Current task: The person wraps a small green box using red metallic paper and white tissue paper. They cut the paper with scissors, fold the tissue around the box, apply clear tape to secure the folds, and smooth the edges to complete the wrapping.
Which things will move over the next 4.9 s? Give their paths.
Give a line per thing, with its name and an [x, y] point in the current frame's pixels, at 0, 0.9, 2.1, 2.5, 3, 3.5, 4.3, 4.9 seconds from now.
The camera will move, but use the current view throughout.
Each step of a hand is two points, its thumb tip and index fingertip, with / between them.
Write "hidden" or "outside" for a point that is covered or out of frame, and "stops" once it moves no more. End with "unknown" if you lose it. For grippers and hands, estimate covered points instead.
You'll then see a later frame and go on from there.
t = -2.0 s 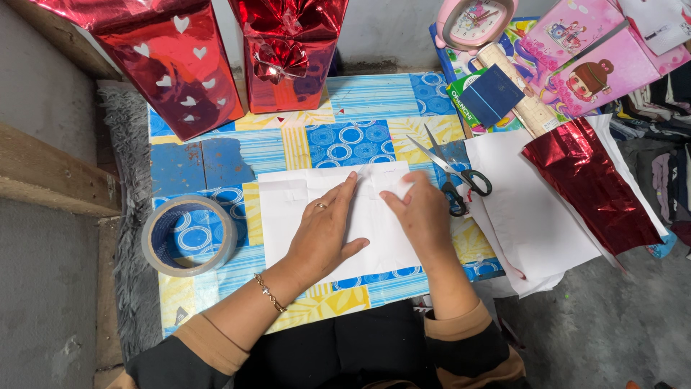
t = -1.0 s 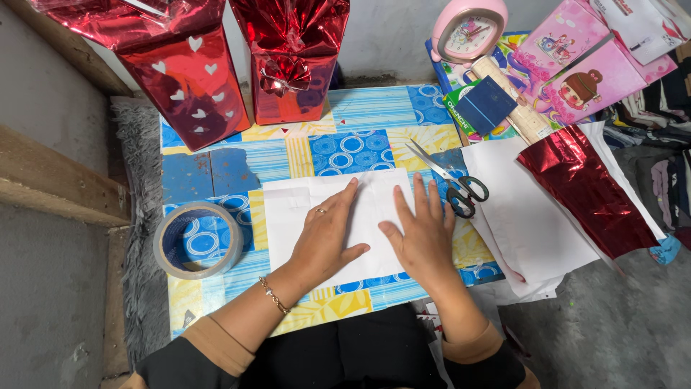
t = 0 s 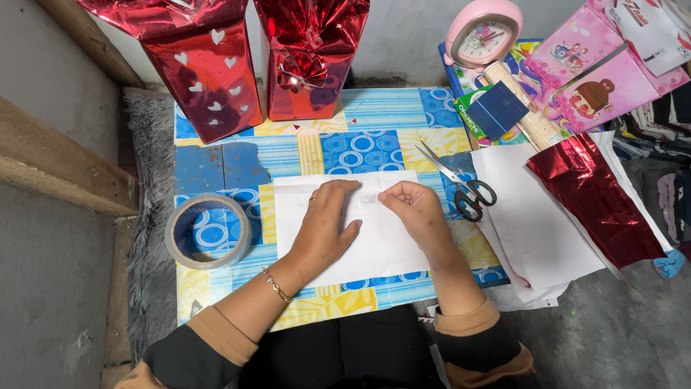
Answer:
roll of clear tape: [208, 231] [208, 231] [208, 231] [208, 231] [207, 226] [293, 233] [318, 244] [319, 241]
left hand: [358, 226]/[357, 186] [357, 229]/[364, 200] [358, 228]/[359, 200] [358, 230]/[365, 201] [239, 259]/[218, 240] [303, 274]/[291, 265] [341, 286]/[330, 273] [342, 281]/[331, 272]
right hand: [382, 197]/[379, 200] [378, 198]/[379, 202] [363, 231]/[364, 199] [380, 230]/[388, 196] [383, 217]/[390, 191] [324, 234]/[317, 201] [347, 237]/[353, 235] [343, 248]/[342, 230]

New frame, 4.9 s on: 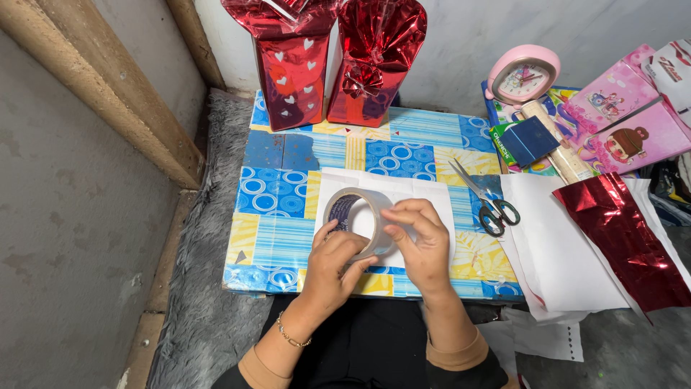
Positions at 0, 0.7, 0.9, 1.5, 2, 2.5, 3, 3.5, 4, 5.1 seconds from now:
roll of clear tape: [361, 223] [365, 227] [362, 227] [365, 230] [383, 252] [388, 259] [386, 257] [384, 256] [388, 263] [382, 251]
black-handled scissors: [484, 197] [484, 197] [484, 197] [484, 197] [484, 197] [484, 197] [484, 197] [484, 197] [484, 197] [457, 235]
left hand: [374, 260]/[366, 251] [381, 264]/[368, 255] [379, 266]/[367, 256] [384, 262]/[370, 256] [404, 277]/[384, 274] [405, 283]/[382, 281] [402, 264]/[384, 262] [397, 259]/[380, 222] [400, 246]/[394, 240] [385, 217]/[388, 220]
right hand: [381, 228]/[384, 213] [397, 228]/[422, 198] [389, 233]/[391, 215] [403, 227]/[400, 226] [414, 258]/[415, 256] [409, 251]/[406, 234] [406, 246]/[410, 247] [405, 248]/[406, 244] [401, 248]/[419, 205] [462, 276]/[476, 229]

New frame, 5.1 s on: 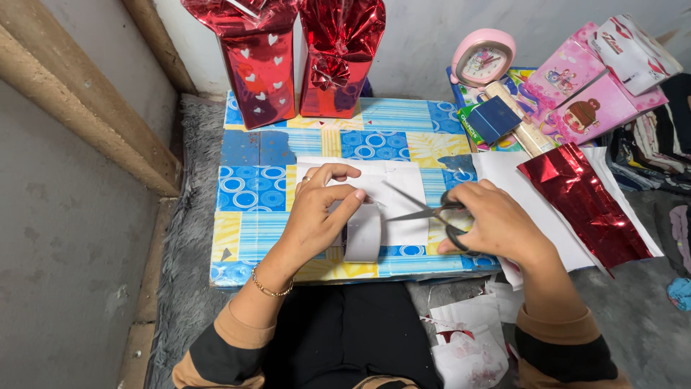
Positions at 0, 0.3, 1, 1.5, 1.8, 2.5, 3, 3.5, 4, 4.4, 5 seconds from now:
black-handled scissors: [434, 212] [406, 211] [411, 208] [403, 214] [431, 196] [414, 225] [411, 229] [399, 224] stops
small strip of clear tape: hidden hidden [358, 199] [371, 169] [363, 153] [365, 163] [369, 158] [368, 155] [365, 154] [364, 153] [307, 164]
small strip of clear tape: hidden hidden hidden hidden hidden hidden hidden hidden hidden [361, 211] [347, 202]
left hand: [361, 198]/[365, 202] [362, 199]/[365, 201] [364, 221]/[366, 199] [361, 215]/[364, 170] [363, 210]/[355, 157] [360, 215]/[356, 165] [368, 222]/[362, 162] [368, 213]/[362, 157] [368, 212]/[362, 156] [365, 211]/[357, 157] [360, 237]/[308, 172]
right hand: [443, 251]/[453, 205] [415, 253]/[428, 202] [417, 233]/[438, 205] [414, 256]/[425, 202] [428, 238]/[452, 181] [414, 262]/[425, 215] [412, 270]/[425, 215] [404, 263]/[420, 217] [402, 261]/[417, 213] [409, 241]/[425, 217] [403, 257]/[419, 211]

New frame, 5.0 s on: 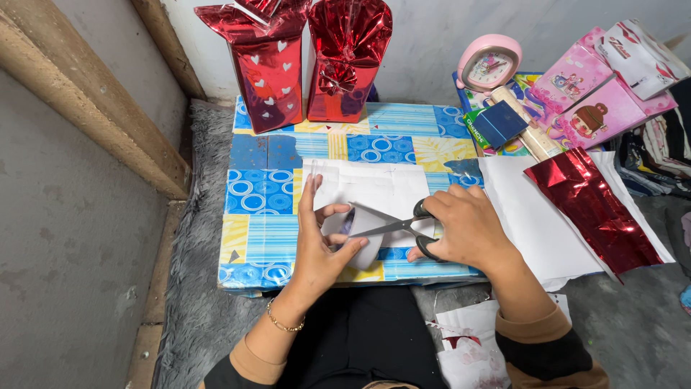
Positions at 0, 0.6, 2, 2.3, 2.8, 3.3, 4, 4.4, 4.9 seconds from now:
roll of clear tape: [362, 238] [243, 187] stops
black-handled scissors: [404, 225] [491, 188] [480, 183] stops
small strip of clear tape: [314, 169] [254, 125] [327, 132] [316, 130] [341, 150] [349, 155] [359, 164] [359, 163] [350, 156]
small strip of clear tape: [353, 206] [282, 141] [347, 168] [348, 170] [352, 180] stops
left hand: [366, 242]/[315, 176] [265, 193]/[280, 144] [340, 179]/[324, 135] [325, 181]/[310, 134] [337, 204]/[332, 151] [341, 207]/[341, 155] [342, 209]/[352, 164] [344, 209]/[349, 161] [342, 209]/[340, 154]
right hand: [409, 262]/[425, 216] [476, 206]/[518, 209] [359, 178]/[360, 177] [361, 175]/[362, 177] [366, 183]/[369, 188] [366, 183]/[369, 187] [362, 185]/[369, 185] [367, 184]/[382, 166] [358, 174]/[379, 156]

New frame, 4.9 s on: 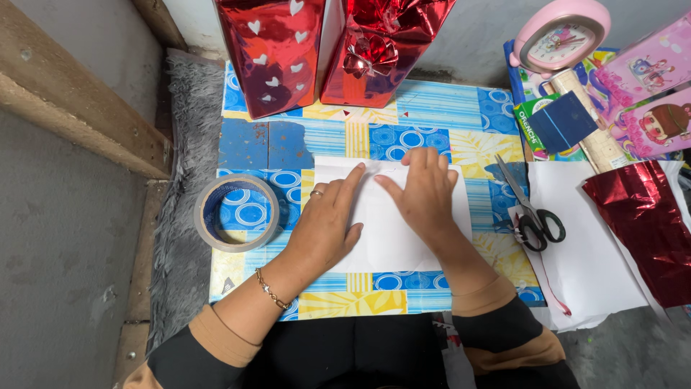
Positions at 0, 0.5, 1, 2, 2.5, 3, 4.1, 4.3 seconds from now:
small strip of clear tape: [371, 165] [361, 160] [365, 175] [346, 186] [342, 186] [346, 190] [352, 184] [352, 184]
left hand: [357, 229]/[360, 164] [361, 218]/[352, 161] [361, 214]/[361, 179] [334, 187]/[332, 165] [327, 184]/[333, 170] [337, 204]/[343, 191] [359, 227]/[348, 183] [362, 229]/[349, 181]
right hand: [376, 180]/[404, 159] [379, 169]/[396, 151] [373, 176]/[374, 172] [360, 186]/[360, 180] [356, 189]/[358, 183] [353, 192]/[358, 182] [384, 185]/[378, 170] [382, 188]/[379, 171]

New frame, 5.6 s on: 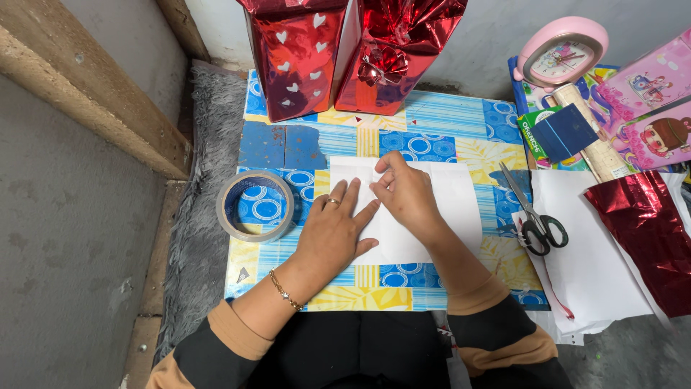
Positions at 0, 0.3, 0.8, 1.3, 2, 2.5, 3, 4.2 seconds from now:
folded white paper sheet: [403, 211] [403, 211] [403, 211] [410, 217] [413, 176] [398, 198] [402, 196] [405, 201]
small dark blue box: [563, 133] [563, 133] [563, 133] [563, 133] [563, 133] [563, 133] [563, 131] [535, 181]
left hand: [374, 243]/[375, 201] [374, 241]/[376, 200] [374, 241]/[376, 199] [368, 225]/[361, 179] [353, 189]/[352, 176] [355, 205]/[342, 168] [357, 204]/[325, 148] [359, 206]/[362, 178]
right hand: [372, 187]/[380, 171] [379, 198]/[366, 185] [389, 205]/[367, 184] [460, 197]/[483, 167] [468, 193]/[472, 163] [468, 185]/[484, 171] [541, 153]/[602, 114] [520, 152]/[568, 135]

